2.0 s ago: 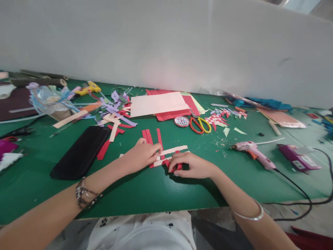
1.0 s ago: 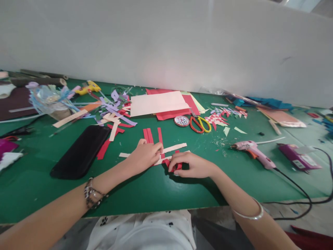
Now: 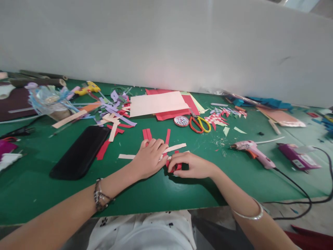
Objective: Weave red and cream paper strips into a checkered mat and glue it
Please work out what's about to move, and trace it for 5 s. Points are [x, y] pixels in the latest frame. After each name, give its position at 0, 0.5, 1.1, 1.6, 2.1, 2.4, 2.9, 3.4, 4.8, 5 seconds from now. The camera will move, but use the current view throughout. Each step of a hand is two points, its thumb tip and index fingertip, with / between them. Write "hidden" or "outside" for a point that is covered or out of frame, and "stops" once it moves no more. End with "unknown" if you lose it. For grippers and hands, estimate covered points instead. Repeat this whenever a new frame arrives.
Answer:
red paper strip: [174, 165] [174, 165] [177, 160] [169, 148] [171, 140] [169, 141] [168, 145] [167, 144] [165, 146] [165, 146]
left hand: [167, 155]/[167, 150] [168, 155]/[172, 150] [168, 158]/[175, 150] [170, 155]/[168, 156] [165, 147]/[167, 152] [165, 150]/[166, 154] [162, 152]/[163, 155] [162, 153]/[162, 155] [158, 150]/[154, 157] [158, 150]/[154, 158]
right hand: [175, 175]/[170, 175] [176, 174]/[171, 176] [177, 168]/[172, 170] [168, 149]/[163, 152] [186, 141]/[180, 137] [176, 158]/[167, 157] [175, 160]/[167, 158] [175, 163]/[166, 158] stops

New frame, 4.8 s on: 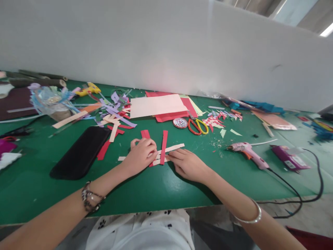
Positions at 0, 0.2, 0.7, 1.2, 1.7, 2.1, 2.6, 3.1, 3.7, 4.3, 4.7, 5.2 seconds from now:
left hand: [158, 151]/[154, 158] [157, 151]/[154, 158] [160, 151]/[157, 157] [161, 151]/[157, 156] [158, 153]/[155, 158] [159, 151]/[155, 157] [160, 151]/[157, 156] [158, 151]/[155, 159] [163, 151]/[158, 155] [156, 159]/[159, 161] [153, 160]/[161, 160] [154, 162]/[161, 161]
right hand: [175, 163]/[166, 159] [175, 164]/[165, 157] [176, 161]/[169, 157] [172, 159]/[168, 155] [173, 156]/[171, 156] [172, 154]/[169, 148] [166, 161]/[161, 147] [168, 164]/[162, 148] [164, 165]/[159, 149] [163, 165]/[158, 150] [168, 157]/[163, 151] [165, 164]/[159, 153]

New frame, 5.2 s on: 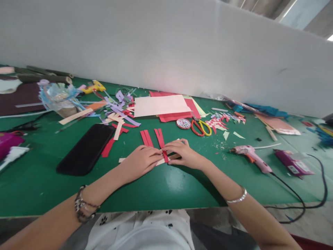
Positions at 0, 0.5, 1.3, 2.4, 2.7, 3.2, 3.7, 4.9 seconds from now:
left hand: [157, 161]/[164, 160] [159, 163]/[163, 155] [156, 163]/[156, 155] [149, 150]/[150, 132] [157, 160]/[153, 153] [160, 163]/[157, 156] [157, 166]/[159, 155] [152, 164]/[154, 163]
right hand: [168, 163]/[162, 153] [166, 164]/[162, 149] [164, 165]/[162, 156] [160, 153]/[161, 153] [156, 153]/[159, 145] [162, 147]/[162, 130] [169, 156]/[162, 156] [162, 168]/[160, 160]

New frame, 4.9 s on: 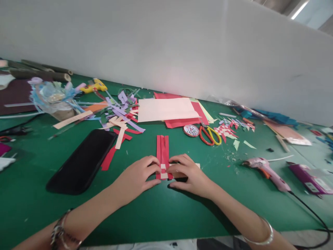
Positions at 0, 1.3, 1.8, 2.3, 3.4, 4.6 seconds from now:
left hand: [159, 179]/[161, 177] [166, 177]/[162, 178] [166, 176]/[164, 177] [163, 179]/[163, 176] [160, 175]/[161, 175] [163, 175]/[163, 171]
right hand: [170, 184]/[167, 174] [170, 182]/[167, 174] [167, 182]/[169, 175] [169, 180]/[169, 173] [162, 176]/[168, 172] [167, 175]/[168, 171]

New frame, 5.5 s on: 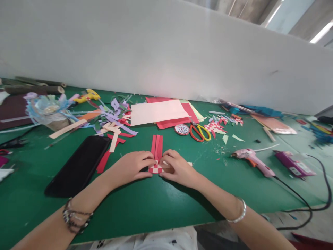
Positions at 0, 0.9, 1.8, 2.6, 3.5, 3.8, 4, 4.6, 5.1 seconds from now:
left hand: [154, 173]/[156, 166] [153, 171]/[154, 173] [152, 171]/[156, 170] [151, 172]/[155, 171] [139, 178]/[149, 174] [138, 183]/[150, 175] [138, 186]/[152, 173] [147, 201]/[158, 174] [153, 207]/[163, 173]
right hand: [161, 174]/[160, 167] [160, 173]/[160, 169] [161, 175]/[161, 169] [164, 171]/[163, 169] [161, 174]/[160, 170] [161, 172]/[160, 167] [161, 172]/[160, 167] [168, 158]/[159, 155] [165, 160]/[157, 153]

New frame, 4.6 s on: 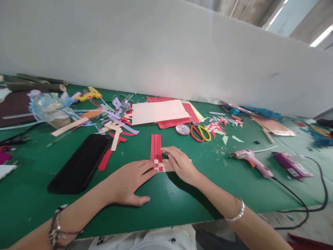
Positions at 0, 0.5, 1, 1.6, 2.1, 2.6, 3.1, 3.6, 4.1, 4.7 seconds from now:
left hand: [147, 200]/[158, 173] [153, 205]/[163, 172] [154, 203]/[163, 172] [149, 199]/[157, 173] [151, 173]/[155, 171] [150, 172]/[153, 175] [149, 178]/[157, 177] [150, 191]/[158, 177] [161, 174]/[161, 172] [158, 160]/[156, 167]
right hand: [169, 157]/[159, 154] [165, 159]/[157, 152] [163, 158]/[157, 151] [163, 173]/[163, 167] [161, 175]/[160, 169] [160, 175]/[158, 173] [164, 172]/[162, 172] [169, 173]/[164, 173] [176, 162]/[168, 163] [186, 155]/[181, 152]

